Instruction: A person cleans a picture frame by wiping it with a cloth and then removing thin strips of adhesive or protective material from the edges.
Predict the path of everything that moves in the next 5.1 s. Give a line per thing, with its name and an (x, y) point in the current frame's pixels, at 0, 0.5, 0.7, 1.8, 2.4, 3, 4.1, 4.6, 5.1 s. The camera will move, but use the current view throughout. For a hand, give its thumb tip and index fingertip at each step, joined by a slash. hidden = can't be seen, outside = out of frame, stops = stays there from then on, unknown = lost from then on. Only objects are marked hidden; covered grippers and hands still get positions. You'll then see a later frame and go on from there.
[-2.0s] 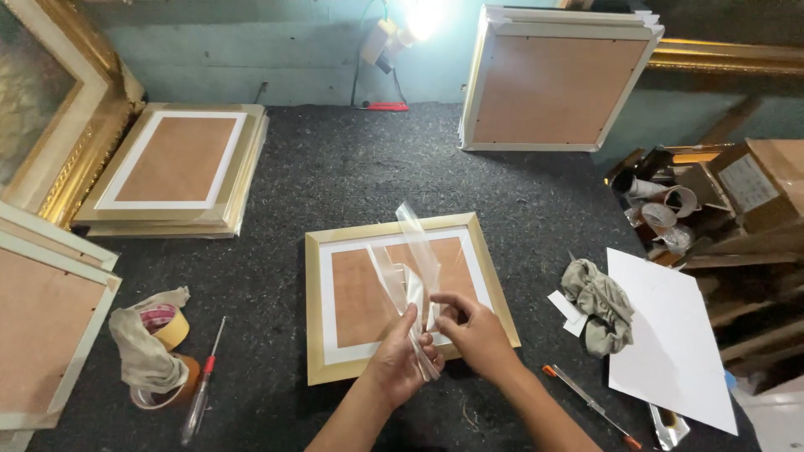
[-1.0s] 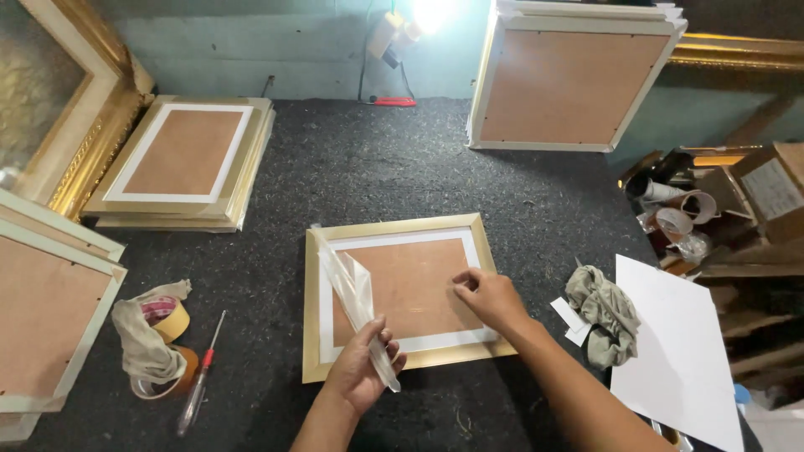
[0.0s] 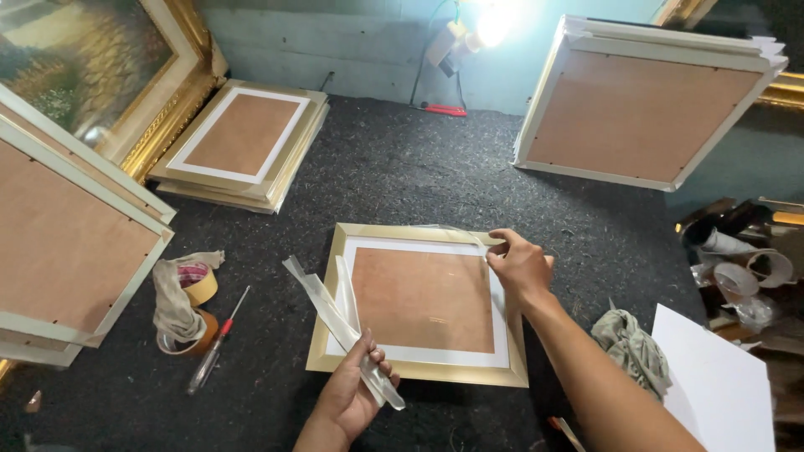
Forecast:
bunch of clear plastic film strips: (345, 331) (375, 303) (384, 300) (385, 226) (393, 224) (426, 257) (462, 319) (418, 320) (405, 328)
left hand: (369, 328)/(369, 348) (398, 298)/(412, 320) (406, 295)/(435, 311) (403, 250)/(398, 262) (412, 246)/(409, 257) (417, 303)/(422, 303) (406, 317)/(400, 293) (408, 306)/(418, 305) (376, 298)/(385, 325)
right hand: (492, 253)/(489, 236) (436, 336)/(442, 311) (430, 357)/(435, 331) (471, 235)/(481, 216) (443, 239)/(450, 217) (421, 278)/(405, 277) (546, 274)/(544, 299) (467, 305)/(467, 335) (475, 303)/(471, 319)

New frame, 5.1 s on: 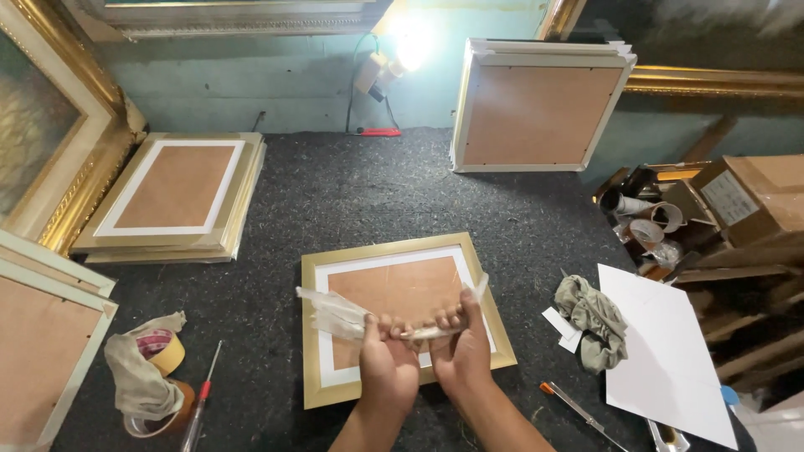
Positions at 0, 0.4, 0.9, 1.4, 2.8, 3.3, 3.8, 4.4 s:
bunch of clear plastic film strips: (404, 331) (387, 325) (425, 339) (414, 325) (405, 325) (417, 329) (423, 346) (448, 345)
left hand: (368, 312)/(384, 335) (345, 312)/(368, 327) (389, 321)/(400, 326) (389, 330)/(385, 337) (409, 325)/(414, 329) (418, 327)/(427, 331) (451, 352)/(441, 346) (464, 331)/(458, 329)
right hand: (463, 291)/(463, 305) (401, 335)/(400, 308) (474, 312)/(478, 321) (447, 311)/(444, 323) (412, 336)/(412, 337) (425, 329)/(419, 330) (427, 322)/(428, 327) (459, 321)/(454, 330)

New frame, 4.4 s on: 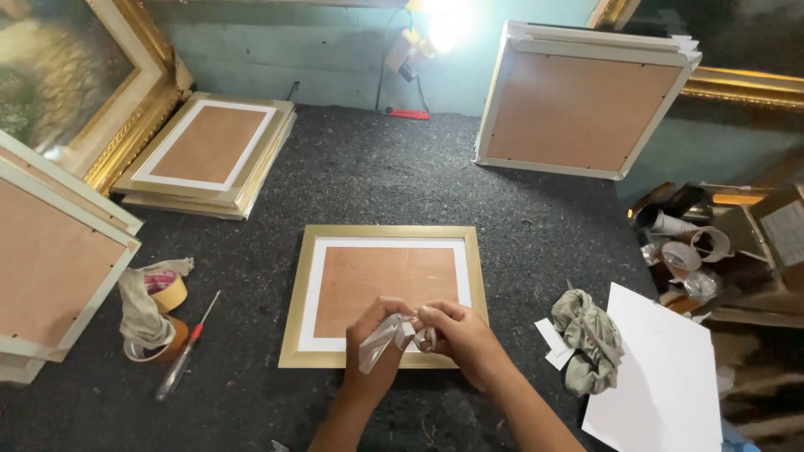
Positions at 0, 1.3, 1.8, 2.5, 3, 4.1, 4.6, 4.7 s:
bunch of clear plastic film strips: (402, 333) (412, 299) (400, 282) (415, 289) (440, 315) (405, 327) (416, 321) (418, 320)
left hand: (416, 322)/(411, 318) (429, 289)/(431, 284) (391, 273)/(391, 273) (392, 286)/(394, 288) (406, 306)/(409, 300) (420, 354)/(402, 333) (420, 325)/(406, 321) (419, 324)/(414, 320)
right hand: (421, 312)/(416, 319) (435, 305)/(432, 288) (475, 293)/(482, 289) (446, 306)/(457, 286) (484, 296)/(475, 281) (408, 325)/(409, 332) (432, 301)/(427, 311) (429, 305)/(430, 310)

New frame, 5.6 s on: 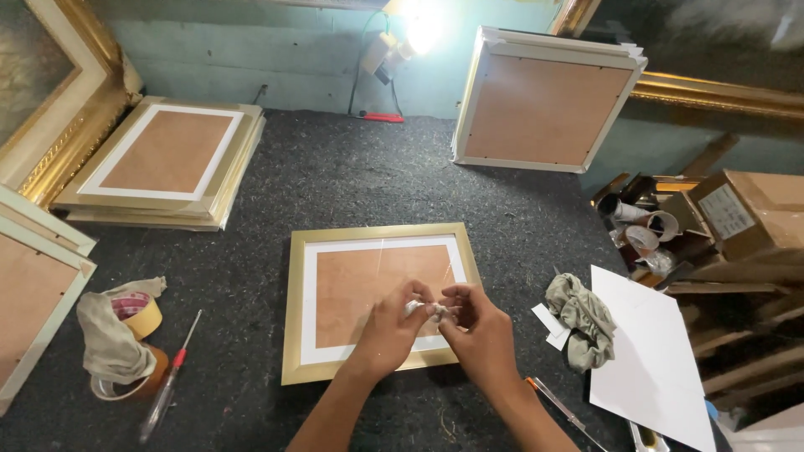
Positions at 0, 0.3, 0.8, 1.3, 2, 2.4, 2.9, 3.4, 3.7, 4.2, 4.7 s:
bunch of clear plastic film strips: (430, 310) (431, 316) (440, 312) (430, 292) (430, 291) (435, 291) (440, 283) (438, 277) (451, 280) (453, 286) (412, 290)
left hand: (432, 306)/(431, 305) (439, 311)/(429, 307) (452, 319)/(449, 304) (429, 292)/(432, 288) (429, 288)/(433, 287) (433, 288)/(435, 288) (436, 291)/(431, 294) (417, 278)/(418, 291) (430, 288)/(435, 301) (437, 300)/(435, 314) (419, 304)/(389, 275)
right hand: (444, 317)/(445, 296) (441, 318)/(453, 313) (456, 325)/(478, 305) (425, 298)/(432, 284) (431, 292)/(441, 282) (434, 300)/(453, 288) (463, 280)/(464, 281) (475, 265)/(475, 268) (452, 273)/(444, 270) (467, 277)/(456, 271) (441, 298)/(436, 297)

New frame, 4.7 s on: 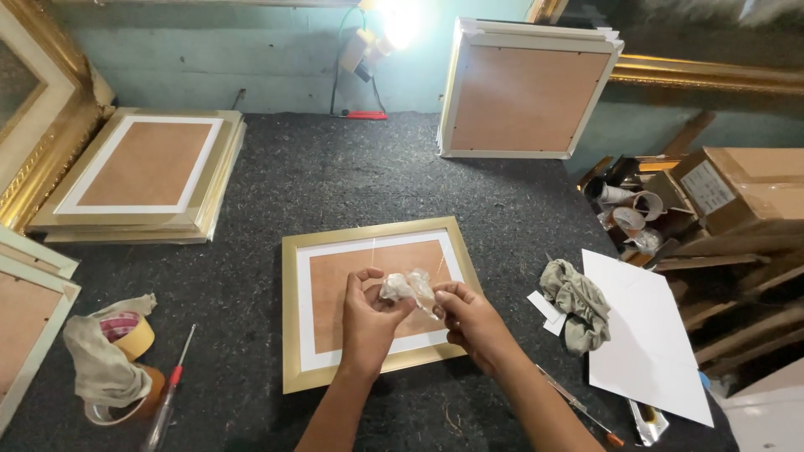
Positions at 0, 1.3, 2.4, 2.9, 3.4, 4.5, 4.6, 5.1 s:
bunch of clear plastic film strips: (408, 290) (422, 299) (422, 293) (416, 295) (431, 284) (438, 285) (435, 284) (446, 269)
left hand: (417, 303)/(384, 277) (425, 316)/(417, 305) (423, 306)/(412, 294) (414, 301)/(419, 294) (423, 296)/(425, 301) (453, 293)/(446, 315) (443, 288)/(446, 310) (441, 284)/(440, 309)
right hand: (437, 296)/(433, 295) (438, 282)/(447, 278) (436, 301)/(442, 288) (410, 305)/(419, 288) (448, 268)/(450, 275) (444, 270)/(443, 279) (447, 270)/(448, 278) (464, 252)/(439, 259)

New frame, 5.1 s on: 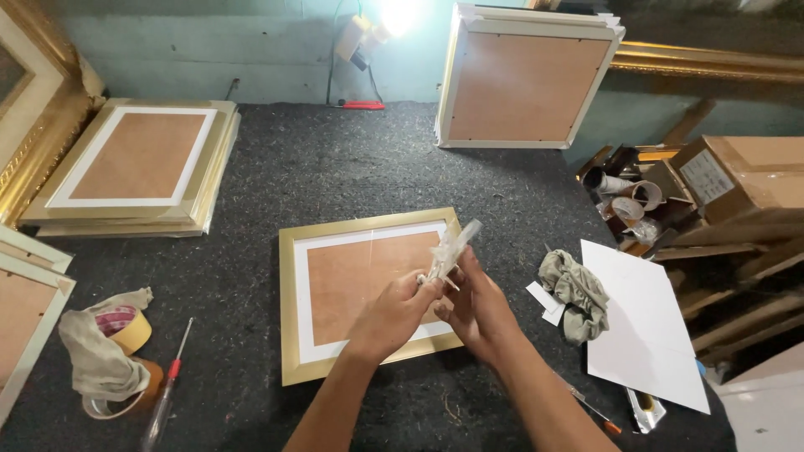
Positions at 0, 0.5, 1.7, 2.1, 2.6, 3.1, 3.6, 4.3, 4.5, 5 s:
bunch of clear plastic film strips: (443, 261) (461, 264) (442, 276) (414, 277) (409, 278) (404, 275) (410, 273) (409, 268) (408, 263) (412, 261)
left hand: (439, 276)/(438, 301) (456, 291)/(452, 318) (418, 271)/(423, 295) (427, 281)/(429, 255) (410, 278)/(420, 276) (424, 283)/(410, 282) (425, 286)/(420, 276) (415, 280)/(405, 277) (416, 273)/(408, 271) (415, 278)/(407, 266)
right hand: (462, 244)/(437, 251) (455, 260)/(450, 260) (496, 242)/(482, 252) (482, 252)/(467, 261) (450, 264)/(440, 263) (442, 272)/(433, 272) (421, 278)/(420, 284) (417, 300)/(423, 275) (412, 290)/(421, 275) (416, 282)/(429, 270)

